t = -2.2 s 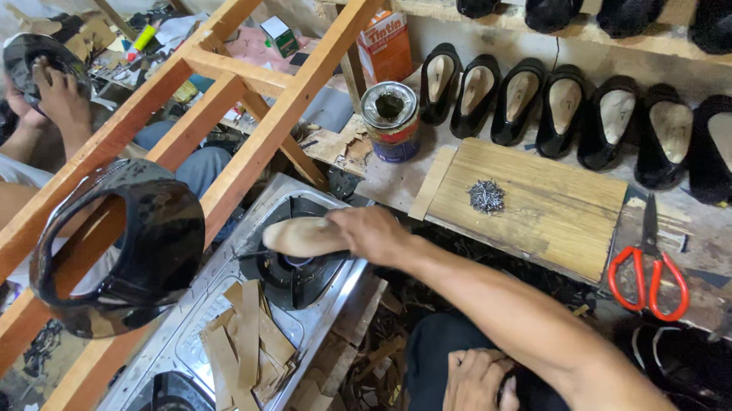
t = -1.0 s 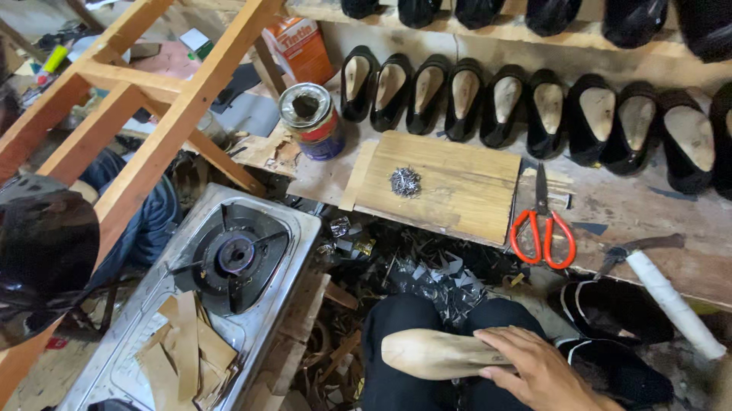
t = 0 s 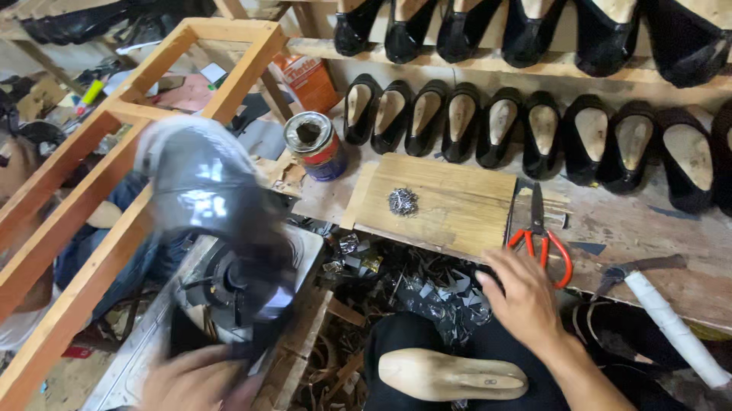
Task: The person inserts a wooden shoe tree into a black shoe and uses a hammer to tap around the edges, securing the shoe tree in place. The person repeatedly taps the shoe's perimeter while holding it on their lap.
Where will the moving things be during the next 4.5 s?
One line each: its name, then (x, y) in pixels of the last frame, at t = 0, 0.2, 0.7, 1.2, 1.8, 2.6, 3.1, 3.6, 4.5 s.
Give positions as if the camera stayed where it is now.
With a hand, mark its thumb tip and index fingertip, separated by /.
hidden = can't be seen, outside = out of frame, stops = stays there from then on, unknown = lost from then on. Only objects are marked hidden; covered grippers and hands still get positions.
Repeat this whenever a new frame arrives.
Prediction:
wooden shoe tree (last): (452, 376) (452, 376) (452, 376) (452, 376) (458, 378) (467, 381) (468, 385) (465, 377) (457, 390)
glossy black shoe upper: (220, 240) (256, 273) (244, 272) (195, 293) (393, 333) (447, 382) (452, 386) (448, 379) (449, 377)
left hand: (241, 351)/(224, 338) (280, 345)/(268, 334) (268, 312)/(260, 302) (168, 354)/(181, 341) (392, 379)/(389, 352) (381, 379)/(388, 373) (382, 373)/(383, 375) (384, 364)/(383, 366) (362, 376)/(363, 380)
right hand: (478, 277)/(485, 251) (474, 257)/(488, 223) (475, 257)/(488, 223) (478, 257)/(490, 224) (421, 408)/(410, 368) (544, 410)/(534, 369) (531, 408)/(525, 370) (531, 397)/(527, 366) (536, 410)/(527, 361)

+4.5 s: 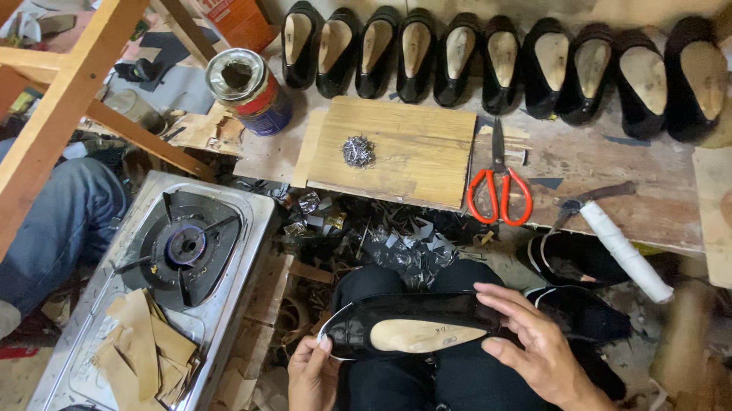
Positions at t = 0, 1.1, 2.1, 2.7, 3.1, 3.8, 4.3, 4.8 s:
wooden shoe tree (last): (416, 335) (420, 352) (436, 350) (441, 351) (444, 352) (460, 296) (423, 383) (387, 352)
glossy black shoe upper: (409, 322) (412, 342) (424, 351) (426, 348) (429, 347) (448, 315) (422, 381) (386, 353)
hammer-pliers with white-wrapped handle: hidden hidden outside outside outside outside (492, 407) (514, 394)
left hand: (325, 334)/(326, 337) (332, 336)/(332, 339) (341, 339)/(346, 343) (347, 338)/(350, 342) (351, 339)/(354, 342) (387, 341)/(393, 345) (414, 361)/(416, 332) (351, 314)/(359, 303)
right hand: (488, 343)/(480, 300) (500, 382)/(486, 355) (513, 367)/(501, 338) (518, 362)/(506, 339) (521, 360)/(508, 335) (427, 356)/(421, 335) (422, 360)/(417, 329) (483, 376)/(483, 350)

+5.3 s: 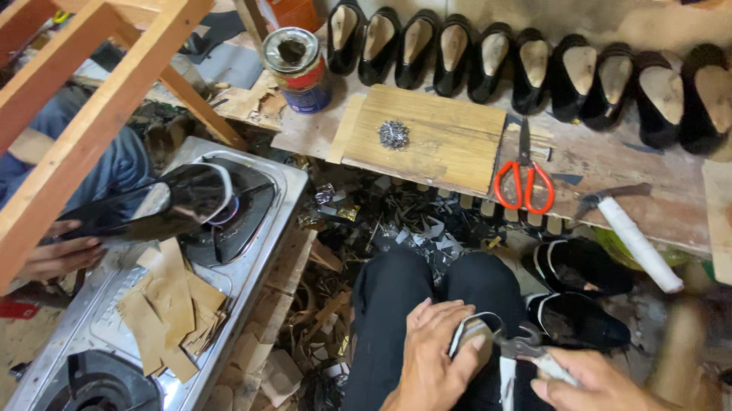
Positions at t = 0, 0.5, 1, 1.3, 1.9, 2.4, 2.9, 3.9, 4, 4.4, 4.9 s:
wooden shoe tree (last): (475, 342) hidden hidden hidden (488, 361) (471, 365) (475, 385) (461, 362) (456, 355) (448, 356) (461, 331)
glossy black shoe upper: (478, 354) (513, 385) (505, 369) (490, 351) (488, 359) (472, 362) (478, 373) (461, 359) (457, 353) (446, 354) (450, 334)
hammer-pliers with white-wrapped handle: (542, 360) (563, 393) (554, 375) (531, 363) (523, 363) (507, 362) (500, 378) (488, 356) (479, 377) hidden hidden
left hand: (475, 343)/(467, 311) (510, 387)/(507, 346) (505, 371)/(502, 331) (492, 356)/(494, 316) (480, 342)/(494, 320) (474, 328)/(474, 320) (466, 337)/(469, 320) (443, 342)/(454, 300) (437, 341)/(446, 299) (423, 329)/(414, 285) (400, 326)/(416, 298)
right hand: (533, 383)/(513, 353) outside (551, 391)/(554, 381) (528, 379)/(524, 360) (519, 384)/(524, 374) (503, 379)/(511, 374) (493, 385)/(490, 382) (479, 370)/(481, 364) (474, 378)/(478, 376) (510, 394)/(511, 378) (487, 388)/(507, 353)

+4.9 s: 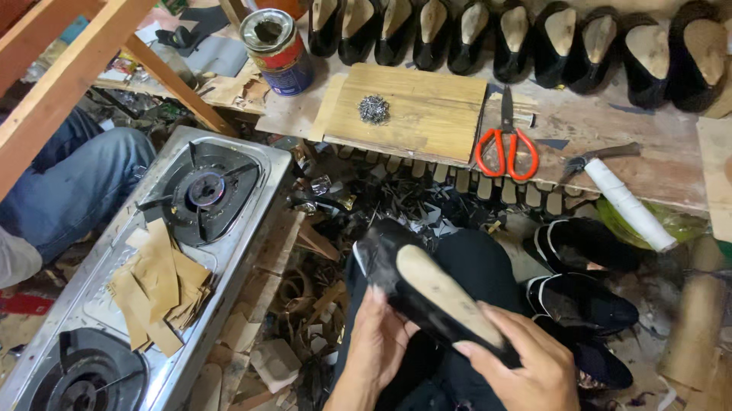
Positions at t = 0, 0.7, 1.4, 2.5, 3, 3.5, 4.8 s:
wooden shoe tree (last): (440, 291) (417, 310) (443, 394) (461, 407) (442, 291) (447, 302) (439, 303)
glossy black shoe upper: (429, 295) (410, 313) (437, 363) (448, 370) (442, 291) (447, 302) (439, 303)
hammer-pliers with white-wrapped handle: hidden hidden hidden hidden hidden (535, 339) (563, 291)
left hand: (375, 285)/(395, 260) (372, 302)/(379, 285) (406, 376)/(416, 344) (419, 379)/(456, 366) (476, 326)/(464, 289) (478, 334)/(468, 296) (474, 329)/(464, 299)
right hand: (469, 350)/(489, 312) (456, 354)/(472, 331) (483, 370)/(479, 353) (484, 361)/(466, 347) outside/(484, 394) (525, 345)/(512, 340) (535, 298)/(531, 297)

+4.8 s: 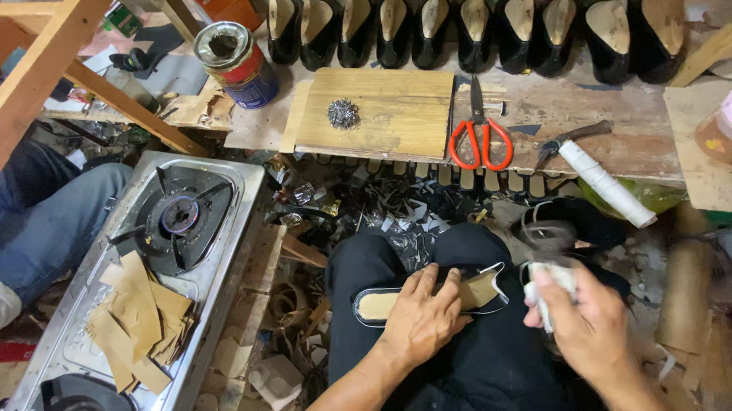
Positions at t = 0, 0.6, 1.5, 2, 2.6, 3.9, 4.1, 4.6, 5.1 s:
wooden shoe tree (last): (429, 299) (430, 295) (434, 258) (408, 257) (418, 263) (417, 261) (421, 265) (408, 260) (409, 287)
glossy black shoe upper: (429, 299) (430, 295) (434, 248) (418, 269) (410, 263) (413, 259) (417, 262) (418, 272) (406, 286)
hammer-pliers with white-wrapped handle: (549, 274) (526, 297) (484, 333) (417, 331) (402, 305) (415, 304) (427, 333) (428, 346) (428, 214)
left hand: (466, 322)/(453, 292) (467, 319)/(455, 291) (394, 267)/(372, 236) (378, 319)/(370, 299) (369, 302)/(367, 281) (377, 296)/(374, 260) (381, 310)/(378, 266) (379, 330)/(383, 286) (367, 334)/(367, 289)
right hand: (523, 284)/(519, 283) (508, 297)/(503, 306) (474, 334)/(464, 330) (420, 340)/(410, 319) (392, 307)/(400, 298) (404, 306)/(415, 304) (414, 331)/(409, 335) (419, 361)/(408, 338) (429, 227)/(418, 207)

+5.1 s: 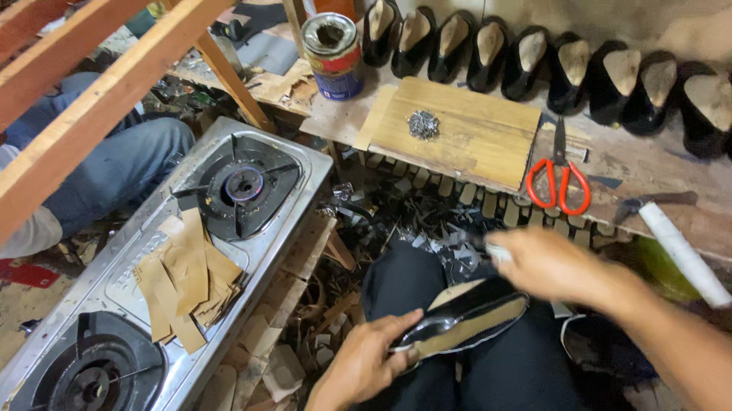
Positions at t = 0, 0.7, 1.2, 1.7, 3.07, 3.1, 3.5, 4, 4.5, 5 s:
wooden shoe tree (last): (463, 320) (456, 327) (421, 304) (284, 177) (448, 354) (460, 361) (525, 393) (516, 388) (529, 399) (521, 388)
glossy black shoe upper: (460, 317) (453, 324) (412, 326) (285, 196) (446, 354) (458, 361) (523, 387) (514, 381) (530, 389) (520, 382)
hammer-pliers with white-wrapped handle: (494, 251) (479, 222) (472, 287) (323, 162) (530, 366) (537, 371) (559, 366) (536, 371) (571, 371) (543, 369)
left hand: (411, 356)/(418, 311) (396, 357)/(396, 328) (327, 329)/(312, 285) (408, 330)/(386, 295) (451, 338)/(427, 293) (463, 344)/(439, 295) (533, 373)/(511, 309) (512, 344)/(508, 308) (540, 361)/(521, 315) (519, 334)/(515, 308)
right hand: (494, 264)/(484, 241) (459, 242)/(474, 236) (459, 311)/(444, 281) (293, 178)/(302, 150) (504, 376)/(493, 347) (513, 379)/(500, 352) (581, 388)/(542, 338) (548, 401)/(536, 348) (593, 400)/(567, 369) (549, 387)/(541, 343)

